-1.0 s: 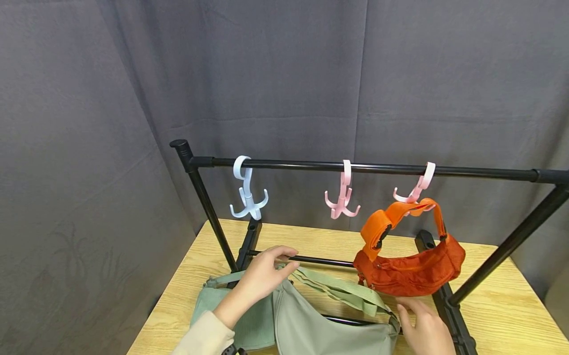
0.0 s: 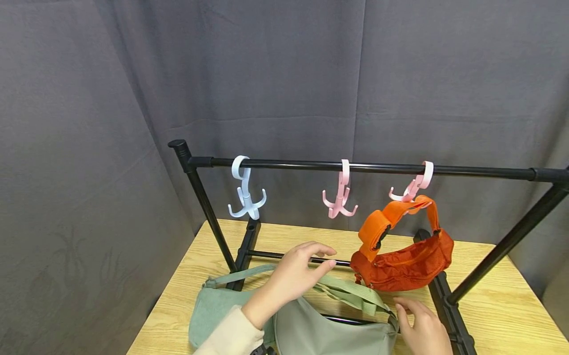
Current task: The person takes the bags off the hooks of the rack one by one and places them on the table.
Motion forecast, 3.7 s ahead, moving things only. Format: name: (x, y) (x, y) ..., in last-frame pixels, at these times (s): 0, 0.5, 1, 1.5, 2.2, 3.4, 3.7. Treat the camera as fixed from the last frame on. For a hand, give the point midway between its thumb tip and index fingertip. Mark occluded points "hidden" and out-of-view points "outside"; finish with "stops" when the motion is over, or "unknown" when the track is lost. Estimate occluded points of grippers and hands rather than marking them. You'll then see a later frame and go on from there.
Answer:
left hand: (335, 253) (362, 250) (379, 249) (394, 236) (415, 212) (433, 176) (429, 177)

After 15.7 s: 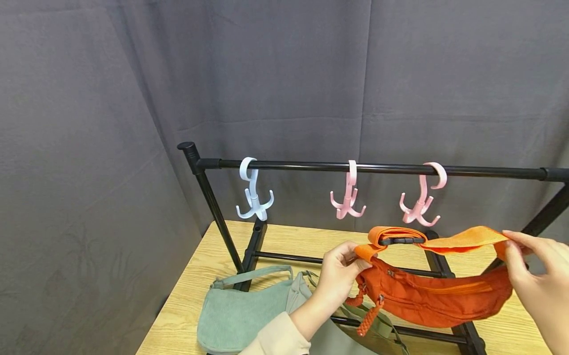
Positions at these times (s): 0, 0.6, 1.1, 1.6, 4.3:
orange waist bag: (433, 294) (433, 296) (424, 295) (417, 301) hidden
left hand: (368, 253) (374, 242) stops
right hand: (499, 231) (496, 250) (484, 267) (483, 275) unknown

